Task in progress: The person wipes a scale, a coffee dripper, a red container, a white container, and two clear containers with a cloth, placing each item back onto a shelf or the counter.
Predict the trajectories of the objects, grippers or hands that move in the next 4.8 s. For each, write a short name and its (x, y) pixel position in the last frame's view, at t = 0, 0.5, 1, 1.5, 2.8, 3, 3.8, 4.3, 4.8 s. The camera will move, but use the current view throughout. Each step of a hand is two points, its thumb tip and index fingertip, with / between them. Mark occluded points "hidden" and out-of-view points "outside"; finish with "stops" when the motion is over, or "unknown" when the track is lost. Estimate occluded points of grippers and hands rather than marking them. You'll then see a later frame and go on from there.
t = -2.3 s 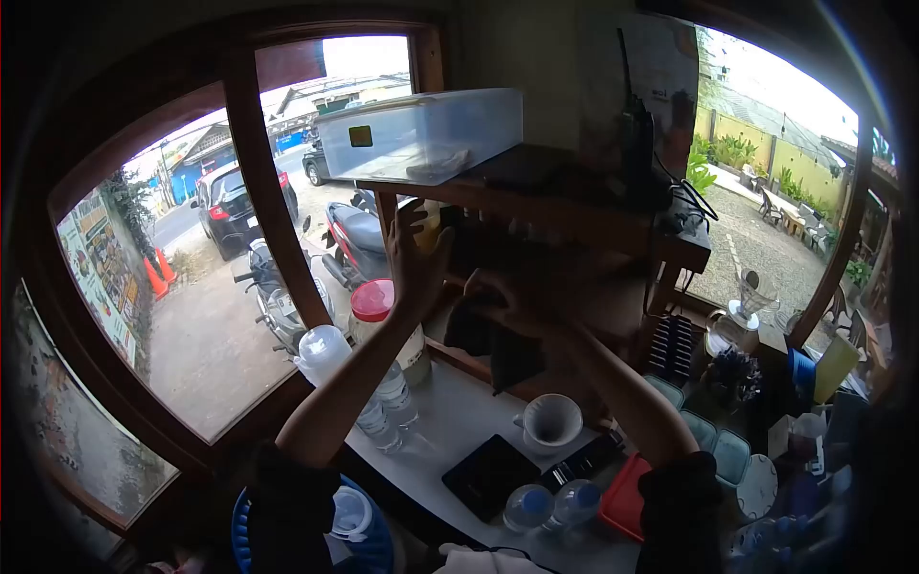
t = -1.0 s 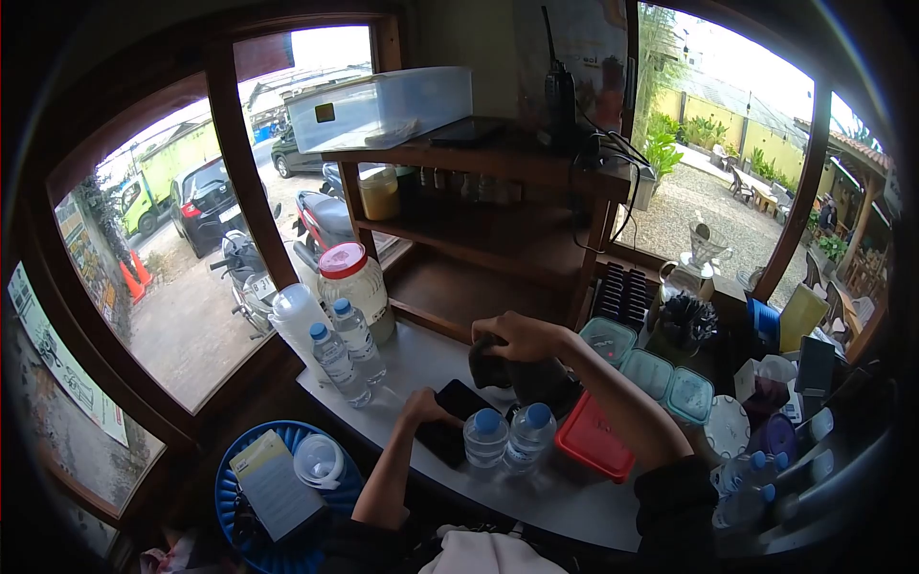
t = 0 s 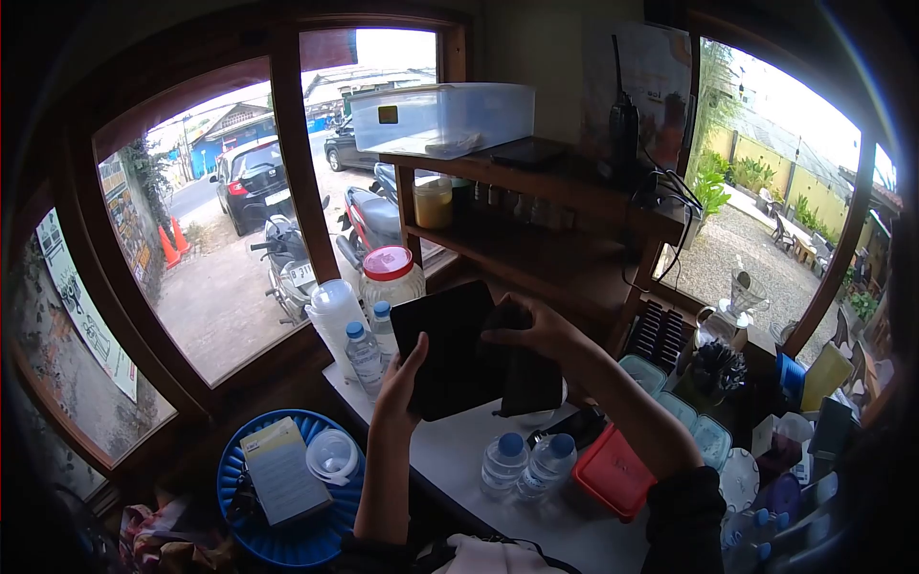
dark cloth: (526, 366) (549, 342) (465, 370) (446, 348) (432, 345) (475, 350) (516, 330) (516, 322) (481, 331)
black square scale: (452, 350) (475, 342) (457, 338) (443, 315) (448, 303) (442, 309) (461, 329) (467, 323) (433, 303)
left hand: (422, 335)/(425, 334) (408, 342)/(459, 315) (406, 350)/(443, 319) (383, 332)/(417, 301) (391, 353)/(382, 300) (375, 323)/(419, 287) (400, 330)/(441, 301) (431, 326)/(425, 316) (410, 307)/(424, 296)
right hand: (486, 339)/(493, 321) (529, 308)/(544, 281) (480, 429)/(435, 410) (464, 420)/(412, 389) (430, 405)/(390, 359) (481, 411)/(442, 370) (487, 318)/(501, 259) (487, 320)/(505, 274) (478, 363)/(481, 306)

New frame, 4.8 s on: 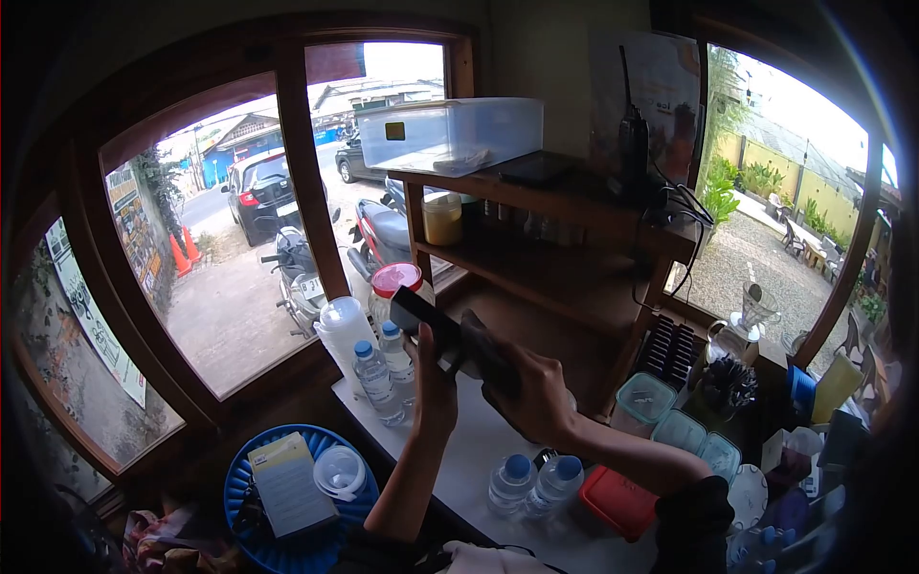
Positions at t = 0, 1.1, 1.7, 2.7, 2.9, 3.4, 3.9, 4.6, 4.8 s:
dark cloth: (488, 356) (420, 397) (436, 342) (470, 339) (449, 361) (527, 328) (530, 397) (580, 350) (576, 363)
black square scale: (438, 330) (444, 333) (441, 331) (449, 340) (464, 323) (444, 325) (486, 299) (578, 288) (587, 284)
left hand: (417, 330)/(431, 317) (377, 351)/(423, 306) (381, 334)/(430, 296) (419, 324)/(458, 292) (411, 330)/(458, 296) (383, 310)/(442, 273) (452, 282)/(442, 270) (548, 280)/(549, 270) (554, 288)/(555, 273)
right hand: (484, 387)/(488, 331) (415, 406)/(404, 323) (438, 352)/(434, 296) (467, 308)/(459, 258) (441, 379)/(414, 337) (540, 314)/(531, 295) (500, 332)/(507, 322) (596, 288)/(578, 310) (586, 301)/(573, 321)

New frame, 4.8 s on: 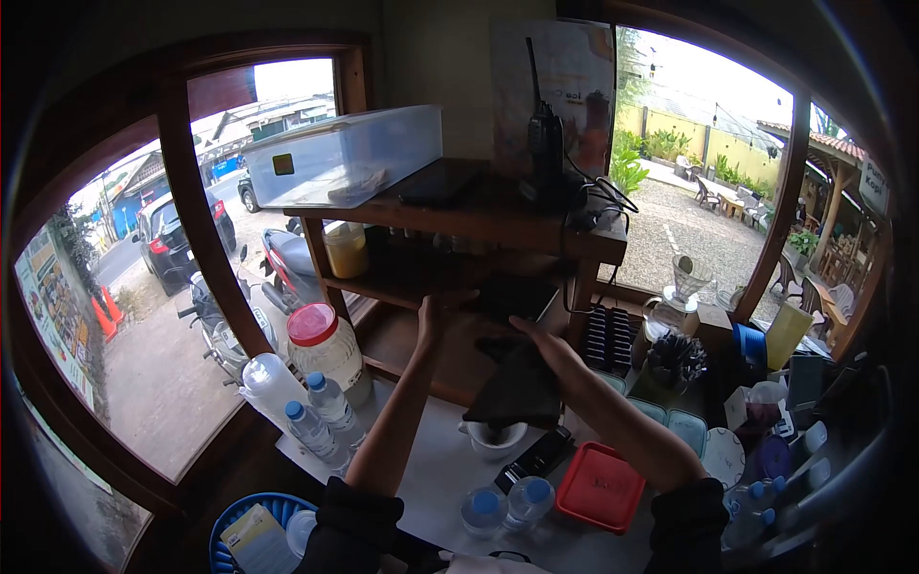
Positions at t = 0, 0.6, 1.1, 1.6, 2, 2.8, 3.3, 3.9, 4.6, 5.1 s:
dark cloth: (517, 385) (541, 397) (546, 371) (541, 376) (542, 434) (523, 437) (488, 421) (426, 383) (419, 396) (414, 400)
black square scale: (511, 298) (537, 284) (547, 276) (542, 281) stops
white coffee dripper: (495, 432) (495, 432) (495, 432) (495, 432) (495, 432) (474, 424) (434, 392) (419, 399) (410, 390) (393, 391)
left hand: (477, 308)/(475, 291) (522, 306)/(507, 286) (533, 290)/(519, 272) (524, 301)/(517, 276) (469, 405)/(477, 378) (455, 426)/(447, 420) (461, 406)/(417, 374) (443, 406)/(401, 376) (421, 394)/(379, 367) (430, 406)/(374, 366)
right hand: (515, 320)/(504, 341) (531, 341)/(539, 300) (504, 342)/(538, 284) (508, 341)/(521, 302) (496, 405)/(500, 388) (493, 417)/(488, 412) (453, 386)/(449, 378) (436, 414)/(415, 408) (420, 425)/(407, 407) (425, 422)/(422, 404)

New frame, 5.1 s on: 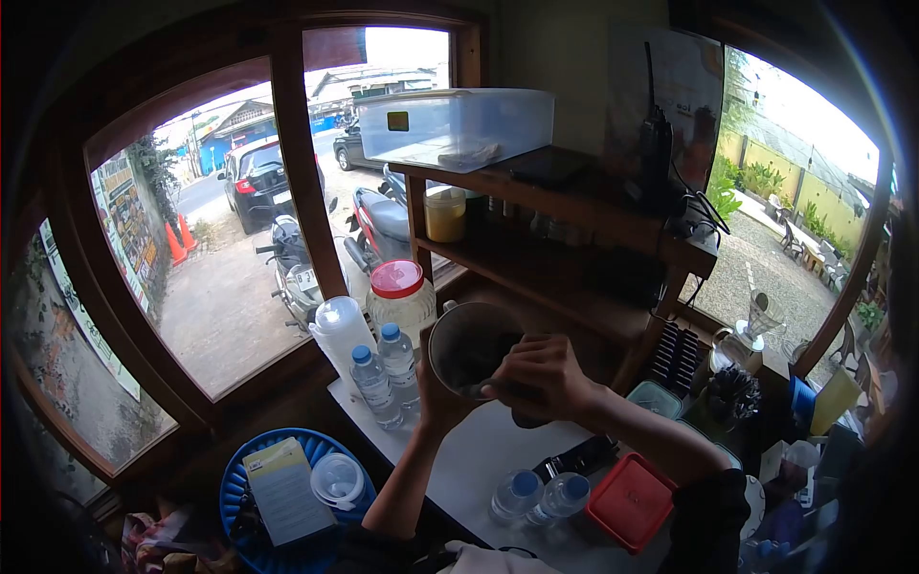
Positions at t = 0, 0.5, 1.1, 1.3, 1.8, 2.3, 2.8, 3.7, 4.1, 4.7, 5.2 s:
dark cloth: (492, 363) (470, 348) (573, 289) (469, 359) (483, 366) (494, 384) (492, 383) (538, 332) (518, 343) (454, 338) (233, 378)
white coffee dripper: (474, 350) (463, 370) (488, 381) (475, 387) (480, 379) (475, 364) (477, 378) (499, 370) (473, 374) (409, 378) (228, 413)
left hand: (502, 375)/(458, 325) (501, 388)/(472, 347) (511, 399)/(466, 347) (508, 398)/(471, 348) (477, 380)/(448, 345) (494, 382)/(441, 336) (505, 411)/(475, 346) (482, 389)/(458, 344) (463, 371)/(437, 345) (392, 381)/(363, 350) (199, 413)/(227, 372)
right hand: (497, 387)/(499, 368) (462, 405)/(445, 361) (581, 304)/(574, 292) (488, 406)/(473, 375) (461, 442)/(455, 382) (488, 413)/(500, 389) (500, 401)/(496, 394) (516, 322)/(519, 326) (496, 348)/(503, 341) (427, 352)/(430, 328) (211, 400)/(208, 369)

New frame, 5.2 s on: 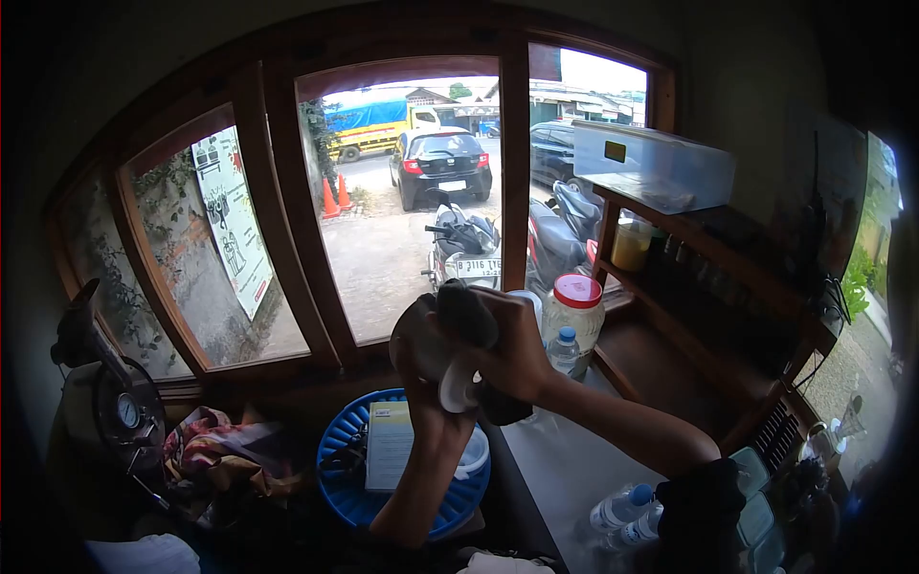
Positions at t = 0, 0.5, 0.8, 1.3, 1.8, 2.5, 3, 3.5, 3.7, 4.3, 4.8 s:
dark cloth: (472, 323) (535, 262) (457, 315) (478, 367) (431, 334) (524, 347) (545, 354) (514, 448) (573, 379) (556, 406) (570, 244)
white coffee dripper: (438, 353) (438, 296) (454, 293) (429, 306) (430, 309) (475, 336) (496, 345) (503, 366) (503, 372) (502, 357) (522, 279)
left hand: (402, 345)/(440, 319) (434, 297)/(463, 283) (489, 334)/(484, 295) (434, 310)/(455, 303) (409, 332)/(444, 312) (466, 330)/(494, 328) (505, 370)/(489, 319) (507, 387)/(470, 329) (510, 395)/(470, 340) (525, 392)/(479, 335) (560, 315)/(492, 257)
right hand: (441, 335)/(446, 309) (563, 215)/(549, 222) (455, 350)/(480, 297) (492, 350)/(486, 350) (422, 387)/(423, 350) (512, 368)/(523, 345) (564, 353)/(558, 339) (541, 371)/(524, 364) (574, 382)/(562, 371) (582, 384)/(572, 386) (568, 202)/(581, 230)

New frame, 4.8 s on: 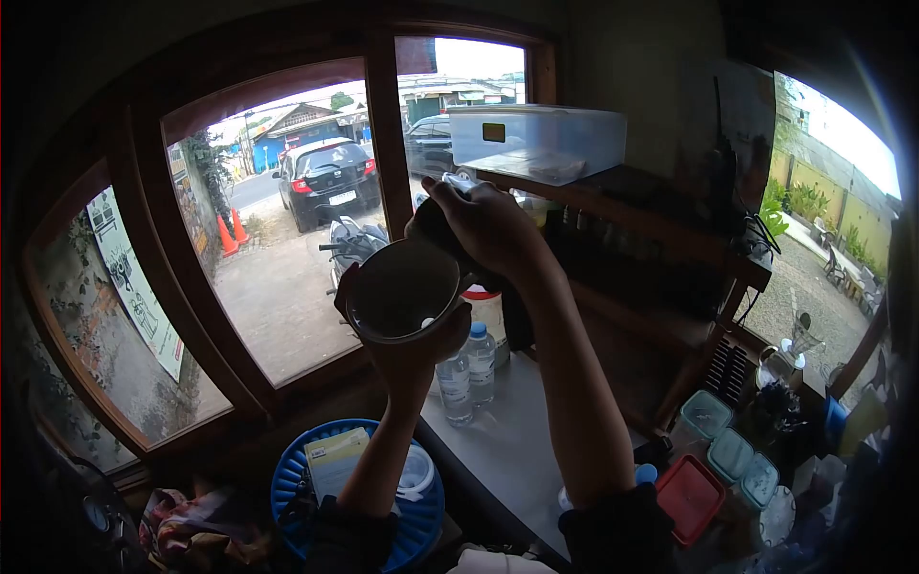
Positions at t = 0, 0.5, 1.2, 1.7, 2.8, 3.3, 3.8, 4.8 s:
dark cloth: (452, 241) (635, 323) (640, 342) (650, 340) (655, 334) (651, 342) (658, 417) (640, 408)
white coffee dripper: (405, 293) (566, 286) (673, 276) hidden hidden (708, 279) stops
left hand: (459, 318)/(371, 274) (592, 309)/(543, 266) (685, 277)/(666, 237) (695, 284)/(688, 265) (696, 276)/(695, 263) (657, 310)/(656, 276) (635, 419)/(634, 428) (611, 478)/(632, 447)
right hand: (441, 197)/(463, 223) (627, 295)/(624, 277) (669, 298)/(652, 299) (686, 298)/(675, 296) (687, 292)/(682, 288) (663, 286)/(651, 287) (639, 391)/(632, 379) (627, 388)/(620, 379)

